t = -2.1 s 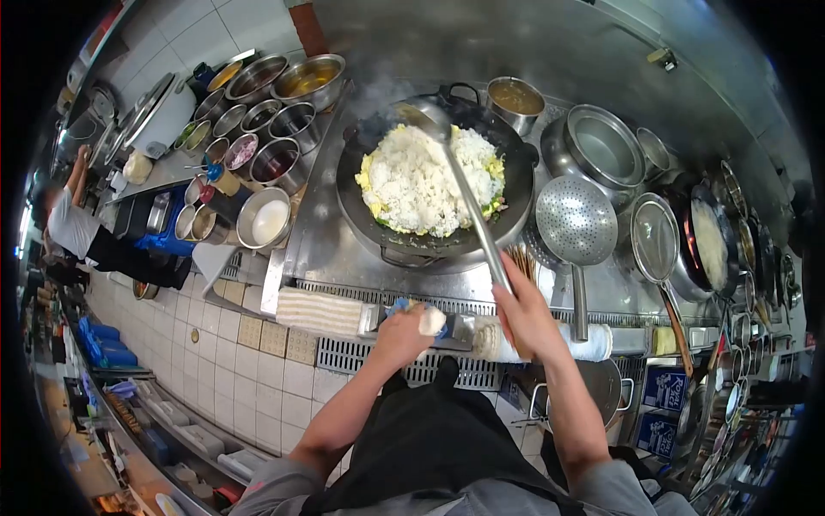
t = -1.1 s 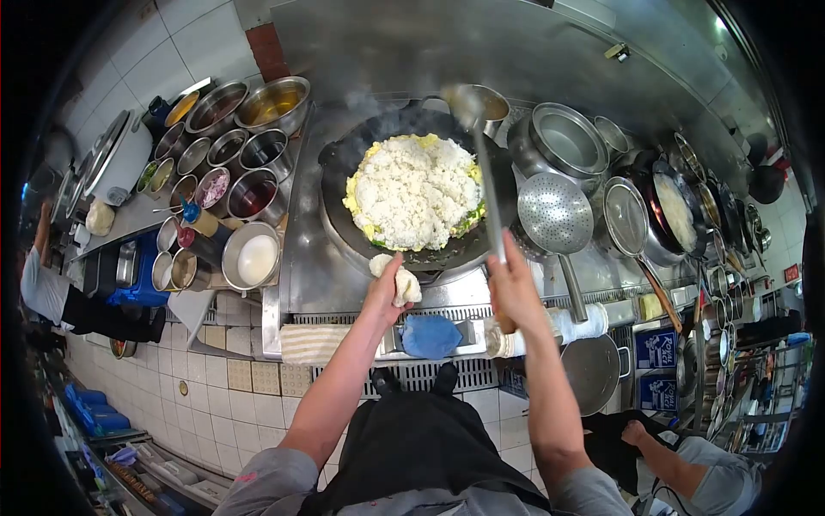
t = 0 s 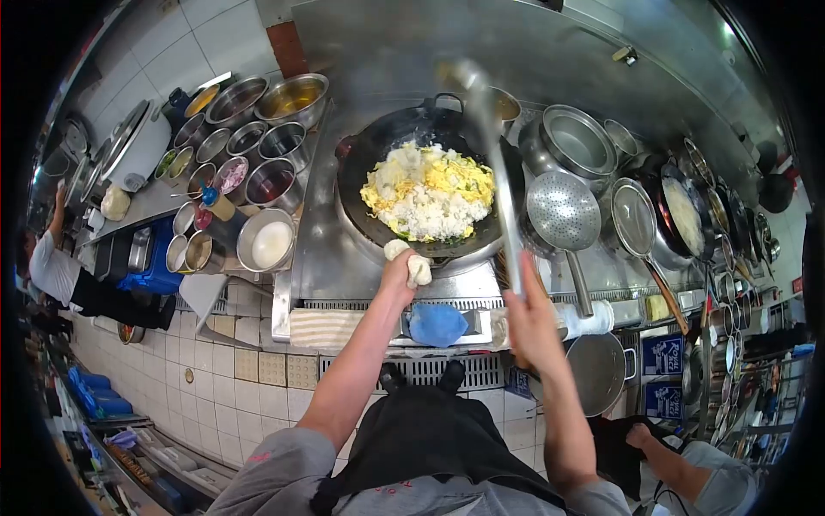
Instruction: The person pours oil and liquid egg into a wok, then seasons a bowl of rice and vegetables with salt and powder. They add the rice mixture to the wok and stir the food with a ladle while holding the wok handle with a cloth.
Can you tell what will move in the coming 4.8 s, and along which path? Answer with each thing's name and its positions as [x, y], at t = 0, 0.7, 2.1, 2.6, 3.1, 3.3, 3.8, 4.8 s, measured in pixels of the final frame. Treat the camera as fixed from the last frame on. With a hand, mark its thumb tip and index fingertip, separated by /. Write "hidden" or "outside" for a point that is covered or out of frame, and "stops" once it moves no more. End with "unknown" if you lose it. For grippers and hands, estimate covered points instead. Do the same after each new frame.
long metal ladle with wooden handle: [500, 181] [455, 228] [484, 249] [492, 271] [486, 246] [507, 200] [507, 277] [435, 179]
black wok: [431, 183] [430, 183] [433, 184] [431, 193] [429, 235] [429, 192] [424, 226] [418, 200]
cream-white cloth: [411, 263] [409, 264] [412, 266] [417, 275] [412, 344] [410, 270] [421, 315] [389, 283]
left hand: [413, 251]/[415, 251] [415, 249]/[416, 251] [414, 243]/[415, 248] [416, 260]/[419, 260] [416, 335]/[415, 321] [415, 261]/[417, 261] [423, 300]/[428, 297] [406, 285]/[413, 285]
right hand: [510, 302]/[522, 262] [492, 329]/[495, 290] [509, 317]/[516, 284] [528, 366]/[533, 322] [540, 332]/[539, 289] [556, 347]/[561, 293] [606, 374]/[595, 325] [470, 92]/[479, 125]

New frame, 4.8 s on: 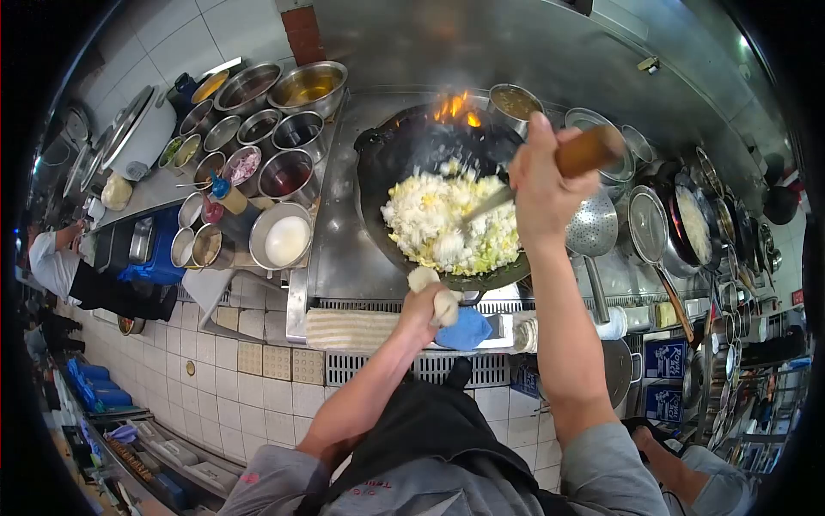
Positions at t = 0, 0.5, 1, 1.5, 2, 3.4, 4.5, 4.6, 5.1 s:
long metal ladle with wooden handle: [505, 196] [502, 178] [527, 138] [493, 151] [547, 146] [528, 134] [487, 151] [508, 151] [540, 176]
black wok: [451, 203] [449, 208] [449, 226] [455, 183] stops
cream-white cloth: [437, 297] [432, 317] [417, 344] [412, 274] [374, 316] stops
left hand: [438, 291]/[444, 291] [435, 310]/[440, 312] [423, 334]/[424, 331] [419, 257]/[419, 263] [395, 351]/[378, 317] [507, 374]/[502, 352] [505, 368]/[501, 355] [505, 369]/[502, 356] [488, 350]/[481, 325]
right hand: [552, 110]/[554, 144] [540, 96]/[553, 124] [597, 22]/[607, 57] [523, 84]/[529, 111] [616, 64]/[618, 94] [580, 44]/[592, 79] [506, 77]/[519, 98] [519, 64]/[536, 83] [581, 115]/[593, 142]

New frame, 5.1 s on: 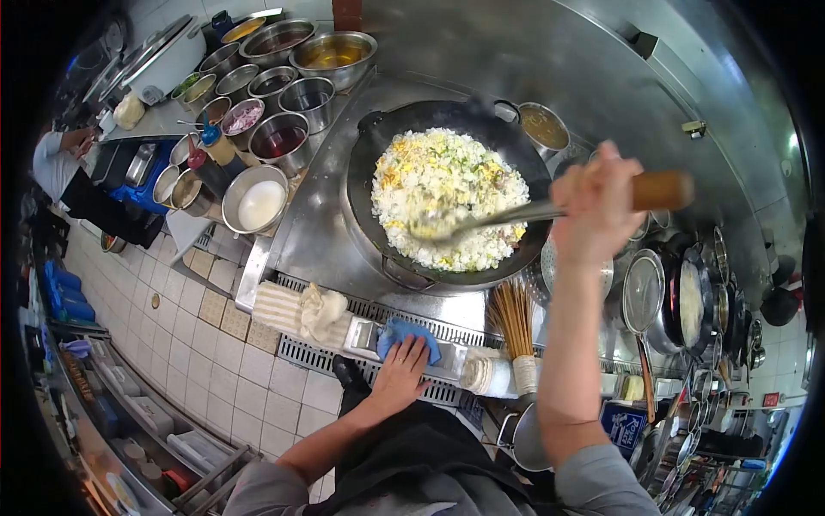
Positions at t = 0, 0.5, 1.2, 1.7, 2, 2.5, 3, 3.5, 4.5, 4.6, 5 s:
long metal ladle with wooden handle: [526, 213] [527, 164] [518, 171] [532, 198] [550, 196] [520, 200] [536, 172] [498, 181] [497, 215] [485, 169] [503, 175]
black wok: [450, 193] [450, 193] [449, 190] [443, 215] [424, 242] [442, 212] [439, 220] [445, 185] stops
blue cloth: [407, 338] [391, 344] [402, 269] [397, 309] [392, 336] [401, 317] [393, 337] [408, 270] stops
left hand: [428, 380]/[428, 352] [371, 343]/[380, 343] [418, 283]/[411, 278] [414, 341]/[392, 339] [414, 360]/[384, 357] [418, 342]/[393, 338] [411, 363]/[394, 357] [428, 292]/[409, 290] [425, 287]/[413, 285] [428, 294]/[415, 291] [430, 294]/[419, 289]
right hand: [603, 149]/[609, 188] [588, 107]/[591, 140] [584, 103]/[589, 137] [654, 120]/[640, 144] [688, 87]/[685, 124] [631, 77]/[627, 114] [650, 73]/[634, 107] [606, 129]/[580, 153] [577, 149]/[570, 187] [543, 125]/[546, 154] [573, 124]/[575, 164]

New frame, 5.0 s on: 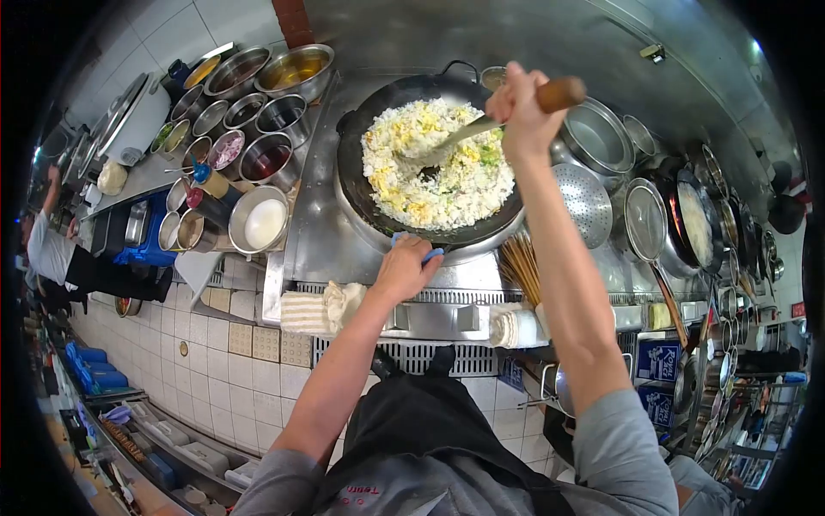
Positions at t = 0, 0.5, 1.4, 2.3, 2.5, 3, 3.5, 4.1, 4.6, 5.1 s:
long metal ladle with wooden handle: [470, 130] [541, 154] [496, 114] [443, 114] [421, 93] [470, 127] [477, 132] [506, 156] [519, 129] [532, 97]
black wok: [436, 161] [436, 161] [433, 160] [413, 160] [404, 162] [404, 165] [404, 165] [431, 188] [425, 216] [421, 216]
blue cloth: [418, 248] [419, 246] [418, 247] [402, 247] [406, 251] [406, 249] [407, 251] [414, 285] [410, 338] [402, 338]
left hand: [440, 260]/[429, 258] [439, 258]/[428, 256] [439, 257]/[428, 254] [432, 260]/[424, 253] [432, 264]/[423, 255] [434, 265]/[427, 252] [434, 265]/[425, 256] [443, 302]/[423, 307] [436, 350]/[416, 353] [431, 348]/[412, 350]
right hand: [518, 72]/[529, 105] [604, 84]/[615, 121] [520, 23]/[534, 46] [487, 33]/[494, 43] [496, 11]/[499, 34] [543, 71]/[532, 65] [578, 54]/[562, 53] [596, 60]/[599, 84] [603, 17]/[607, 46] outside/[625, 3]

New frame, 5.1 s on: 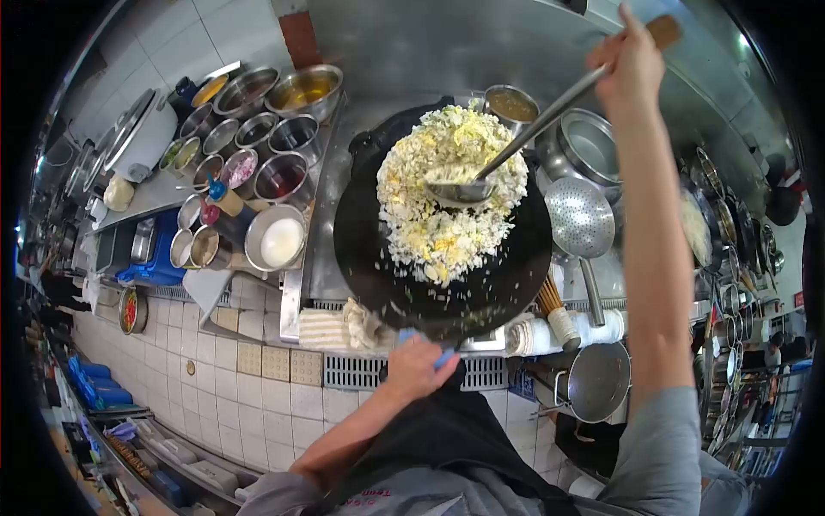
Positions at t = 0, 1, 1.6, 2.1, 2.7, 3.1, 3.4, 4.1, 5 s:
long metal ladle with wooden handle: [544, 120] [544, 136] [542, 133] [532, 172] [515, 152] [500, 142] [458, 128] [484, 141] [540, 207]
black wok: [442, 232] [449, 182] [449, 181] [447, 181] [447, 181] [446, 182] [446, 181] [446, 181] [444, 235]
blue cloth: [428, 348] [433, 264] [434, 263] [436, 264] [435, 263] [436, 263] [435, 262] [434, 261] [454, 333]
left hand: [456, 356]/[438, 359] [457, 268]/[440, 270] [462, 271]/[445, 272] [463, 270]/[447, 270] [461, 271]/[444, 271] [459, 272]/[442, 272] [457, 272]/[441, 271] [455, 272]/[442, 270] [475, 318]/[449, 328]
right hand: [623, 10]/[625, 30] [592, 49]/[597, 80] [590, 61]/[592, 89] [516, 122]/[526, 139] [538, 92]/[545, 112] [521, 69]/[529, 84] [467, 52]/[474, 69] [519, 66]/[520, 80] [612, 108]/[618, 124]

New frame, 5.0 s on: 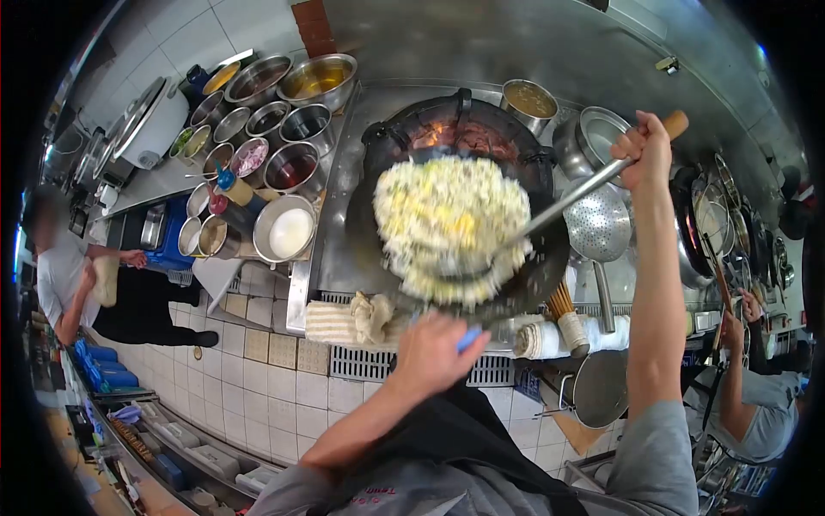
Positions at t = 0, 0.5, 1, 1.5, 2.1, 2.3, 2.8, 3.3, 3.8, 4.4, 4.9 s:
long metal ladle with wooden handle: [557, 210] [572, 153] [583, 99] [561, 142] [557, 101] [545, 95] [523, 88] [485, 126] [478, 205] [467, 183] [480, 179]
black wok: [456, 232] [455, 244] [462, 184] stops
blue cloth: [462, 335] [463, 349] [441, 272] stops
left hand: [484, 323]/[457, 332] [486, 349]/[459, 355] [467, 287]/[450, 287] [487, 367]/[483, 360] unknown
right hand: [637, 111]/[642, 128] [650, 53]/[653, 79] unknown

